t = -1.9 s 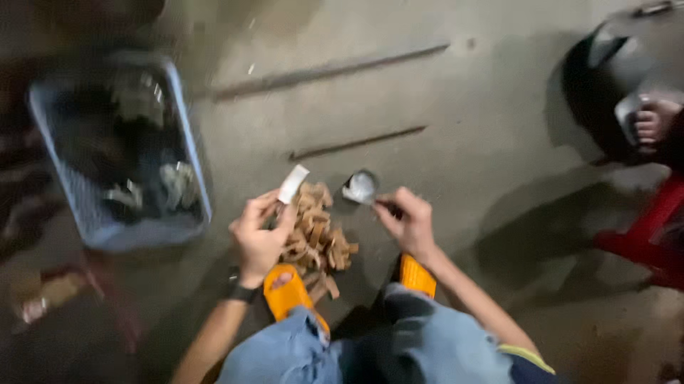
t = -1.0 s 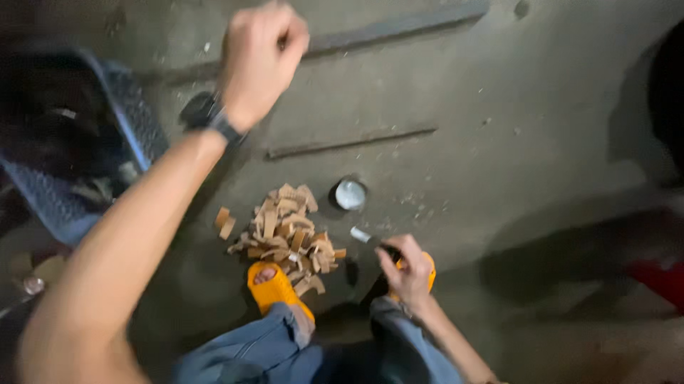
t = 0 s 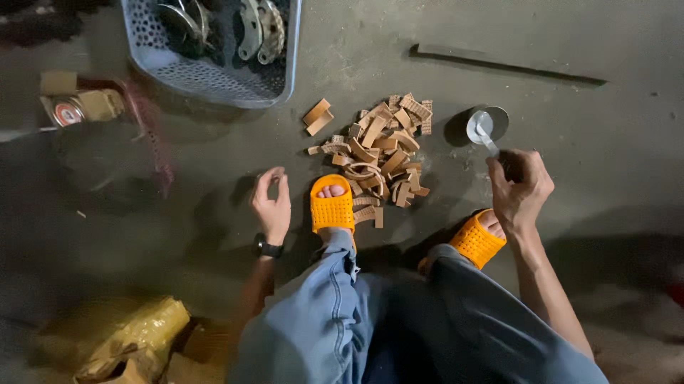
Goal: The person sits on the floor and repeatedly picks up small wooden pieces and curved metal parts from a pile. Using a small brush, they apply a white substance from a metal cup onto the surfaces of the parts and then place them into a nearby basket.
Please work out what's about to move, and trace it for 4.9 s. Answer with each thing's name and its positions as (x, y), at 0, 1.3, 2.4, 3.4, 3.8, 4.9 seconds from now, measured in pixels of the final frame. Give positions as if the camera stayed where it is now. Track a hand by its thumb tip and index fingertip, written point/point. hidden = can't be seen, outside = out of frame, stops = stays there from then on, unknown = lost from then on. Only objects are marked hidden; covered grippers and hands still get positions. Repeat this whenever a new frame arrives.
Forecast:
small black-handled glue spatula: (493, 148) (517, 181) (490, 211) (515, 201) (491, 213) (496, 207)
curved metal brake shoe: (249, 29) (337, 143) (450, 183) (447, 183) (446, 177) (446, 177)
left hand: (284, 177)/(281, 170) (333, 181)/(334, 154) (441, 230)/(428, 202) (434, 222)/(432, 204) (439, 223)/(439, 198) (441, 222)/(439, 198)
right hand: (491, 156)/(502, 160) (525, 194)/(517, 203) (496, 219)/(504, 228) (514, 207)/(524, 205) (502, 218)/(502, 217) (502, 214)/(500, 216)

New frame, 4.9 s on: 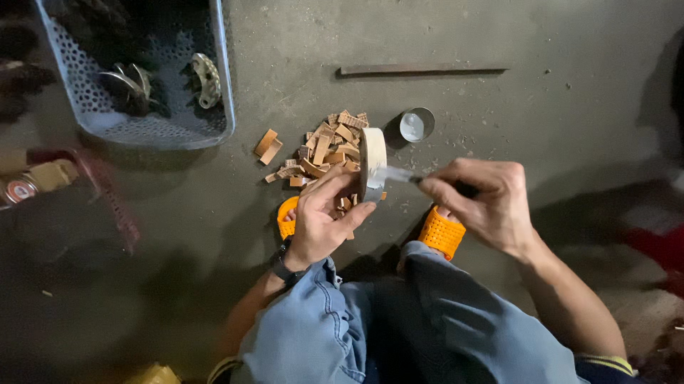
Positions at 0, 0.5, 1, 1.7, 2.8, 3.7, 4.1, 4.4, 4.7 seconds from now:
small black-handled glue spatula: (417, 179) (408, 189) (428, 175) (470, 159) (433, 147) (458, 153) (477, 166) (443, 197) (447, 193)
curved metal brake shoe: (372, 164) (372, 162) (391, 181) (376, 124) (384, 100) (368, 120) (388, 147) (408, 164) (400, 168)
left hand: (375, 203)/(370, 184) (373, 202)/(367, 183) (378, 213)/(377, 194) (363, 147)/(365, 135) (405, 149)/(419, 105) (366, 142)/(368, 138) (395, 188)/(387, 166) (408, 206)/(395, 189) (402, 208)/(390, 193)
right hand: (422, 184)/(423, 187) (417, 191)/(418, 190) (437, 178)/(440, 185) (468, 169)/(468, 162) (438, 149)/(438, 157) (465, 157)/(469, 148) (481, 175)/(474, 177) (451, 199)/(448, 208) (458, 200)/(457, 205)

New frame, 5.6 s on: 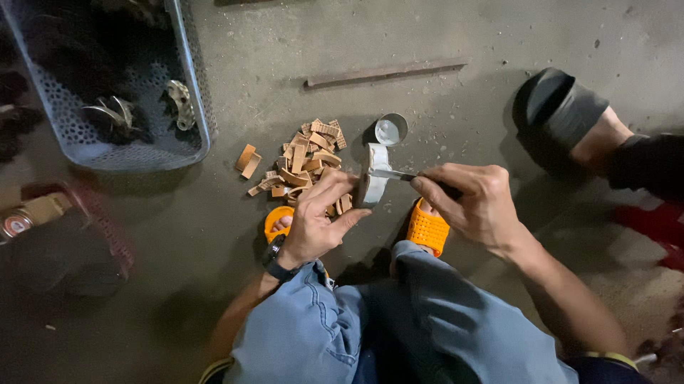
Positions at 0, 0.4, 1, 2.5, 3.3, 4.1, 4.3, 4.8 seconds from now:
small black-handled glue spatula: (407, 177) (419, 172) (419, 186) (404, 161) (415, 138) stops
curved metal brake shoe: (373, 175) (383, 184) (375, 182) outside hidden hidden hidden hidden
left hand: (371, 207)/(366, 187) (372, 214)/(368, 194) (373, 218)/(376, 197) outside (313, 74)/(306, 65) (261, 202)/(261, 200) (258, 195)/(257, 194) (287, 201)/(284, 190)
right hand: (418, 179)/(416, 186) (426, 176)/(429, 187) (432, 181)/(421, 184) (408, 164)/(403, 156) (423, 145)/(421, 139) stops

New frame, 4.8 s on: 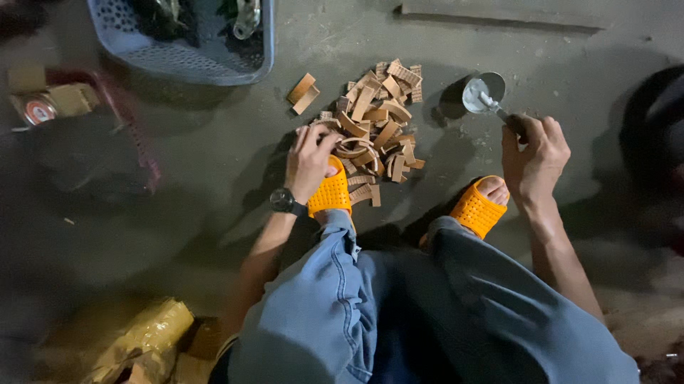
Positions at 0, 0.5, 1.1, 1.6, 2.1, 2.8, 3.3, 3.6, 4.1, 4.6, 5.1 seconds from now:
small black-handled glue spatula: (501, 113) (505, 112) (503, 115) (500, 115) (502, 114) (501, 114) (506, 112) (500, 115) (526, 129) (460, 129) (461, 124)
curved tan lining strip: (327, 125) (325, 131) (324, 92) (324, 92) (324, 92) hidden hidden hidden hidden hidden hidden
curved tan lining strip: hidden hidden hidden hidden hidden hidden (372, 94) (347, 117) (403, 101) (449, 108) (438, 102)
left hand: (334, 151)/(335, 138) (312, 131)/(313, 131) (357, 147)/(363, 131) (341, 148)/(340, 147) (318, 146)/(318, 131) (383, 114)/(371, 80) (372, 101)/(368, 92) (334, 118)/(331, 104) (399, 134)/(379, 114) (441, 146)/(419, 127) (432, 140)/(412, 127)
right hand: (511, 124)/(512, 118) (511, 122)/(514, 120) (513, 126)/(514, 124) (507, 126)/(511, 121) (509, 127)/(513, 123) (510, 123)/(510, 122) (514, 126)/(516, 122) (510, 126)/(510, 121) (521, 143)/(507, 146) (466, 137)/(457, 145) (477, 137)/(475, 137)

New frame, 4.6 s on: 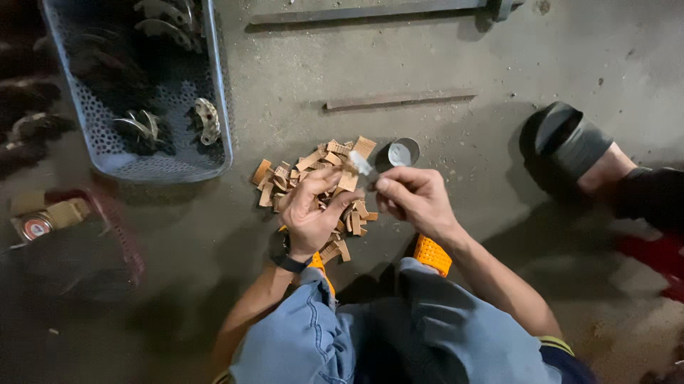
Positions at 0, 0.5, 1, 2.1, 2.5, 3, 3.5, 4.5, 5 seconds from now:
small black-handled glue spatula: (373, 176) (372, 172) (388, 147) (375, 169) (382, 156) (410, 142) (349, 173) (381, 157) (379, 160)
curved tan lining strip: (356, 163) (346, 160) (354, 168) (351, 168) (354, 171) (355, 173) (354, 210) (338, 160) (351, 169)
left hand: (359, 191)/(337, 180) (351, 187)/(332, 180) (355, 195)/(334, 187) (357, 194)/(339, 190) (358, 197)/(341, 189) (350, 196)/(335, 185) (350, 182)/(364, 164) (340, 188)/(323, 182) (353, 194)/(338, 191)
right hand: (379, 181)/(374, 188) (387, 180)/(386, 180) (398, 157)/(393, 163) (384, 179)/(382, 181) (395, 161)/(393, 174) (420, 152)/(413, 151) (358, 181)/(356, 173) (390, 171)/(390, 174) (386, 169)/(385, 173)

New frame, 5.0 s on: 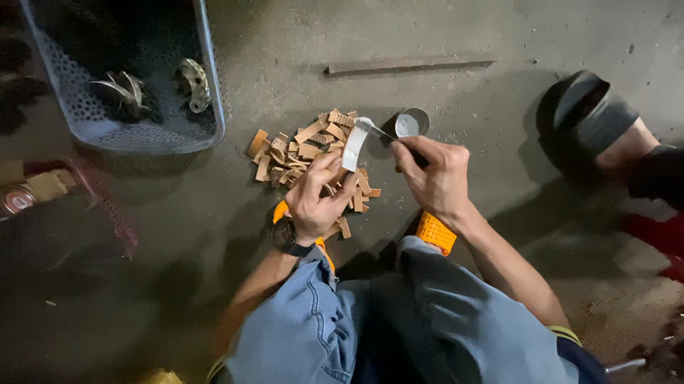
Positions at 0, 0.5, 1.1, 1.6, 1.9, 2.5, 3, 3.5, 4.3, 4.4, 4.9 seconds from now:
small black-handled glue spatula: (386, 135) (405, 134) (415, 128) (422, 151) (420, 152) (433, 137) (430, 141) (429, 142) (445, 139) (452, 145) (415, 197)
curved tan lining strip: (355, 145) (352, 141) (352, 136) outside outside hidden hidden outside hidden hidden hidden
curved metal brake shoe: (195, 84) (195, 84) (195, 84) (195, 84) (195, 84) (195, 84) (195, 84) (195, 84) (148, 140) (218, 157) (373, 171)
left hand: (356, 173)/(340, 169) (347, 170)/(332, 161) (347, 168)/(332, 154) outside outside (319, 54)/(310, 57) (265, 206)/(270, 202) (233, 181)/(233, 176) (187, 170)/(180, 159) (248, 193)/(240, 177) (388, 216)/(368, 200)
right hand: (393, 146)/(391, 150) (410, 144)/(407, 146) (420, 140)/(417, 141) (425, 161)/(425, 156) (426, 159)/(424, 158) (440, 145)/(443, 141) (432, 147)/(438, 149) (433, 150)/(441, 151) (457, 143)/(461, 141) (458, 149)/(463, 144) (426, 202)/(428, 213)

